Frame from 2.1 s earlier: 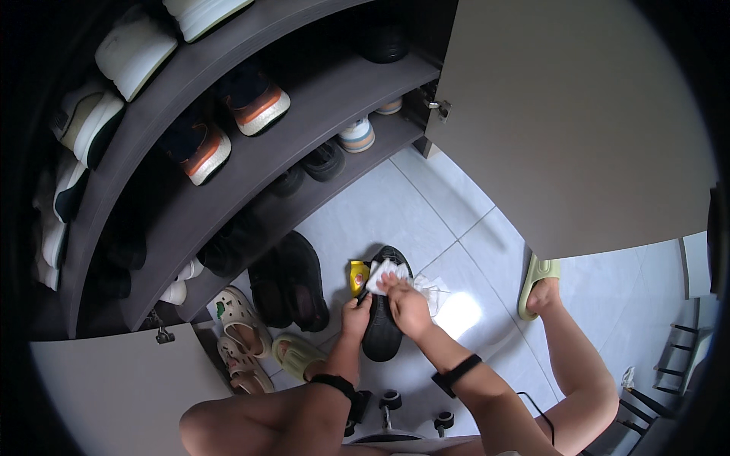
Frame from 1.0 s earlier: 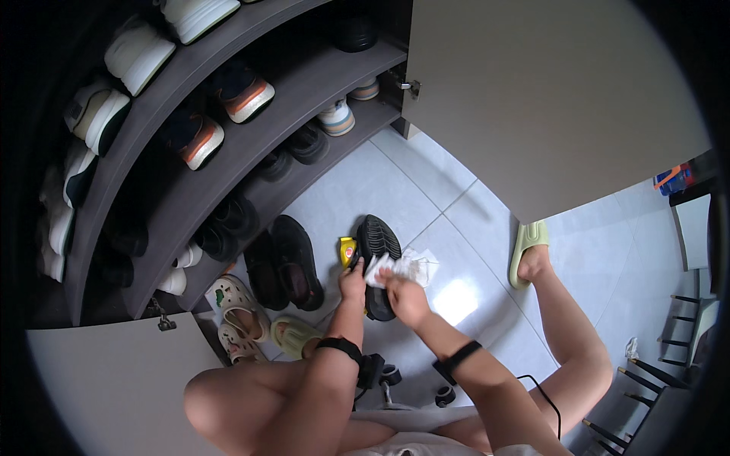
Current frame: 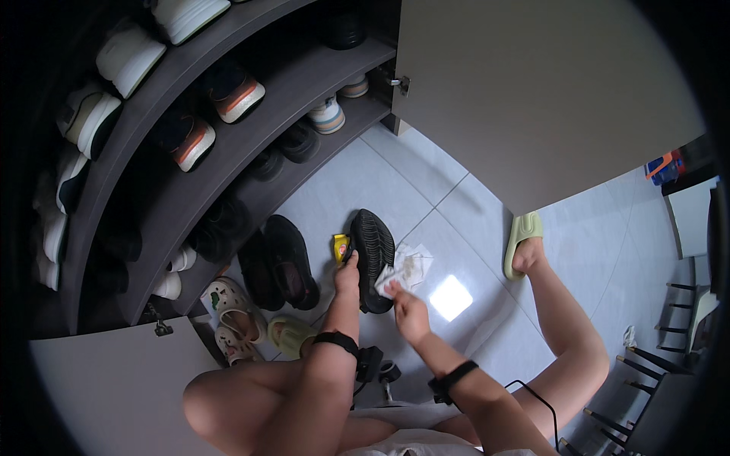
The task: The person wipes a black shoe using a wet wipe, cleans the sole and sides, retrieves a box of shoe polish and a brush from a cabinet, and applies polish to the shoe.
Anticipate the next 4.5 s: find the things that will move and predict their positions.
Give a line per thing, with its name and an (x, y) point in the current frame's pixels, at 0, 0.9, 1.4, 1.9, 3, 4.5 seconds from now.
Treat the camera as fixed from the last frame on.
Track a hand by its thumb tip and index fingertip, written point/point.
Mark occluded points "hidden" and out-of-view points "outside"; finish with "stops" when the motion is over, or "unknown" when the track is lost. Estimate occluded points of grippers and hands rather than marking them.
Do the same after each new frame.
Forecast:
black shoe with ribbed sole: (373, 260) (389, 162) (366, 104) (384, 138) (353, 163) (375, 171)
crumpled white wet wipe: (391, 280) (463, 166) (426, 94) (400, 132) (391, 148) (405, 109)
left hand: (355, 249)/(353, 253) (415, 216)/(399, 160) (334, 85)/(338, 67) (335, 123)/(363, 107) (302, 161)/(324, 133) (306, 205)/(325, 159)
right hand: (402, 301)/(389, 289) (503, 164)/(485, 144) (479, 84)/(461, 60) (457, 149)/(429, 128) (462, 170)/(432, 154) (451, 103)/(430, 76)

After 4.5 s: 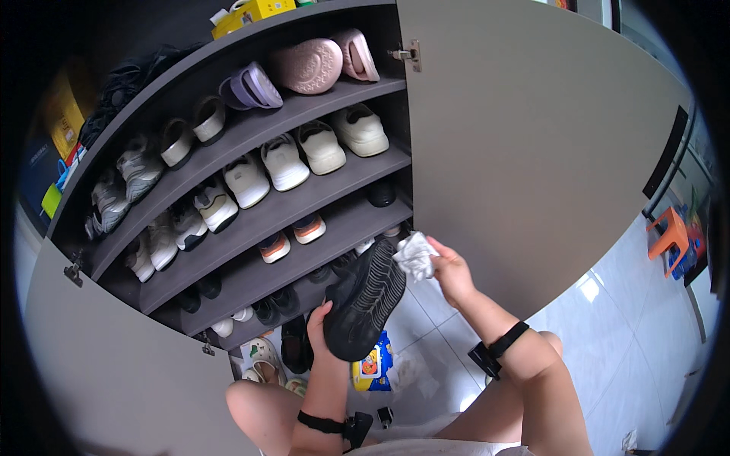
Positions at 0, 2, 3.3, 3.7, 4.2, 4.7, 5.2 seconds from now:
black shoe with ribbed sole: (365, 299) (380, 261) (354, 210) (346, 211) stops
crumpled white wet wipe: (415, 255) (410, 351) stops
left hand: (332, 306)/(347, 286) (373, 263)/(378, 258) (360, 228)/(358, 214) (321, 275)/(320, 265) (338, 343)/(332, 333) (349, 380)/(354, 373) (347, 399)/(351, 388)
right hand: (429, 260)/(420, 242) (418, 309)/(414, 294) (424, 296)/(418, 287) (389, 304)/(383, 303) (361, 354)/(362, 351) (326, 383)/(323, 369) (335, 377)/(338, 373)

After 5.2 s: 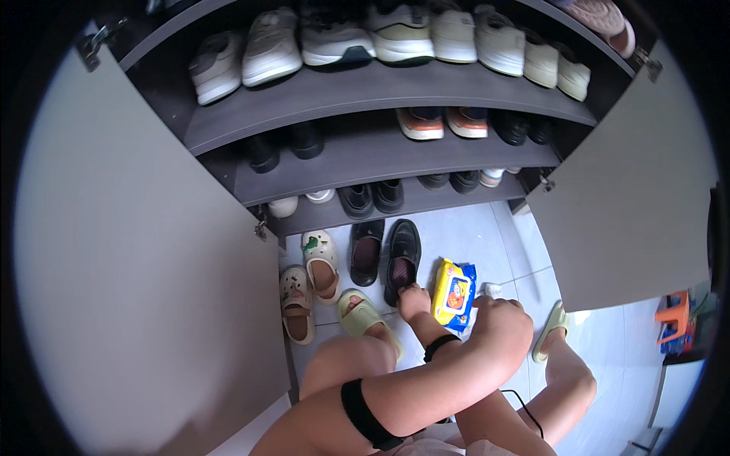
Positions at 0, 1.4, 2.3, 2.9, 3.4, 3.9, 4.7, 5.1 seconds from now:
stained white wet wipe: (490, 292) (486, 310) (485, 325) (496, 324) (496, 320) (497, 327) (494, 327) (493, 318)
black leather loafer with buckle: (401, 260) (436, 269) stops
left hand: (502, 338)/(502, 325) (492, 328)/(495, 304) (500, 342)/(500, 320) (503, 345)/(505, 323) stops
right hand: (400, 301)/(402, 297) (494, 324)/(490, 325) (478, 335)/(486, 335) (504, 332)/(502, 324) (484, 337)/(487, 335) (491, 338)/(488, 339) (505, 348)/(503, 349) (488, 328)/(490, 324)

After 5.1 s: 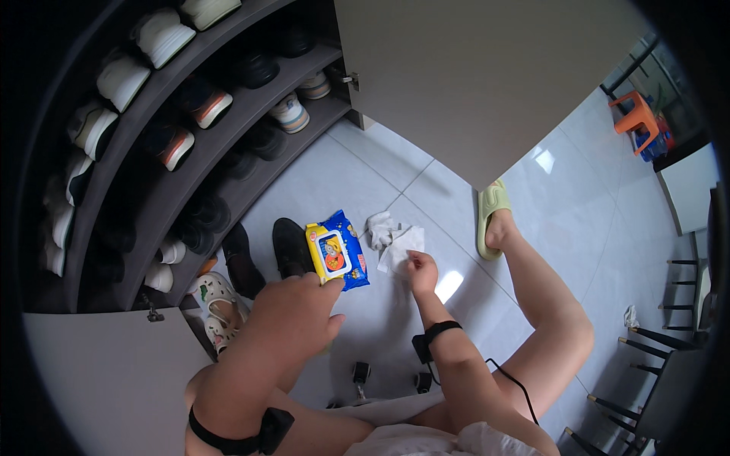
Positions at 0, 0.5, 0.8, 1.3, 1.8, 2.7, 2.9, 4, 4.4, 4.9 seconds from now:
stained white wet wipe: (401, 249) (408, 232) (398, 229) (398, 235) (398, 235) (398, 235) (398, 235) (398, 235) (398, 235) hidden
black leather loafer with buckle: (291, 247) (291, 247) (291, 247) (294, 260) (299, 263) (299, 263) (299, 263) (299, 263) (299, 263) (297, 256)
yellow and blue wet wipe pack: (336, 252) (336, 252) (336, 252) (334, 251) (346, 236) (348, 240) (350, 240) (345, 241) (348, 239) (354, 250)
clean white wet wipe: hidden hidden hidden hidden hidden hidden hidden (347, 232) (398, 203) (363, 242)
left hand: (338, 320)/(334, 289) (331, 314)/(326, 284) (318, 323)/(314, 290) (314, 280)/(317, 283) (342, 261)/(338, 258) (328, 250)/(326, 253) (335, 254)/(331, 254) (340, 252)/(328, 249) (372, 265)/(363, 243) (305, 261)/(314, 270)
right hand: (408, 259)/(410, 253) (422, 230)/(421, 228) (390, 253)/(387, 249) (333, 295)/(326, 284) (350, 242)/(364, 226) (364, 242)/(364, 238) (362, 244)/(362, 237) (366, 221)/(365, 222) (425, 216)/(417, 212) (401, 243)/(376, 220)

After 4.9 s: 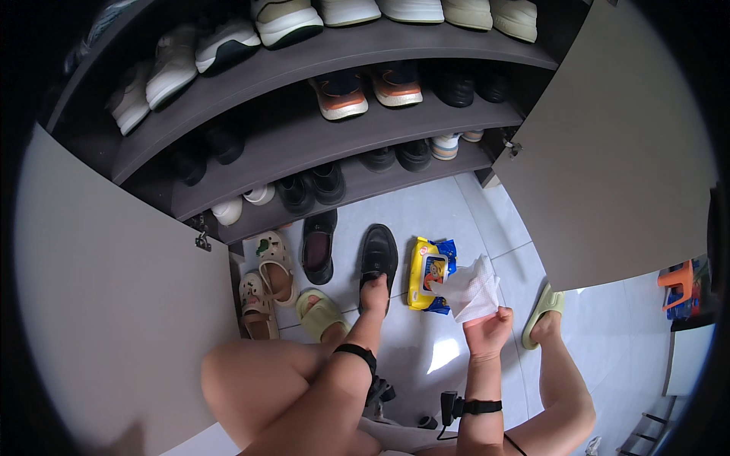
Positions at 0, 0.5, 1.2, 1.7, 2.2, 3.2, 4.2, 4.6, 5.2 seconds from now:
black leather loafer with buckle: (378, 264) (384, 262) (453, 278) (495, 276) (465, 268) (484, 264) (496, 207) (498, 249) (472, 227)
clean white wet wipe: (470, 290) (469, 282) (486, 277) (515, 314) (555, 242) (553, 284) (542, 235) (581, 202) (569, 229)
left hand: (382, 273)/(385, 284) (371, 261)/(384, 262) (426, 270)/(456, 265) (473, 256)/(501, 259) (474, 220)/(513, 233) (508, 375)/(529, 285) (473, 218)/(505, 205) (515, 306)/(533, 222) (481, 281)/(514, 241)
right hand: (503, 307)/(488, 277) (505, 300)/(491, 270) (514, 270)/(526, 260) (544, 304)/(568, 279) (518, 271)/(537, 248) (503, 297)/(529, 274) (497, 272)/(529, 231) (544, 235)/(564, 200) (541, 266)/(555, 230)

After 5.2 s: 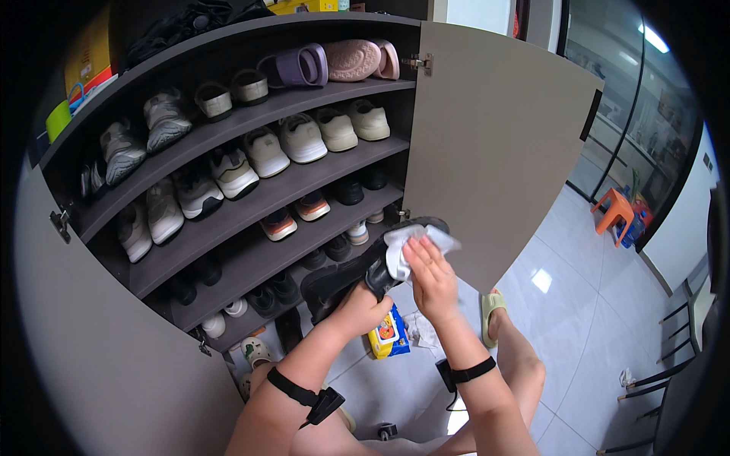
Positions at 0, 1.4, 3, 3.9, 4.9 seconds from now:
black leather loafer with buckle: (367, 271) (376, 274) (345, 292) (340, 294) (348, 276)
clean white wet wipe: (413, 245) (411, 233) (382, 275) (380, 281) (427, 256)
left hand: (387, 297)/(396, 268) (368, 266)/(395, 258) (391, 308)/(395, 286) (390, 316)/(387, 315) (375, 291)/(378, 283)
right hand: (412, 271)/(401, 250) (405, 256)/(417, 228) (396, 299)/(376, 283) (380, 304)/(367, 290) (432, 267)/(428, 254)

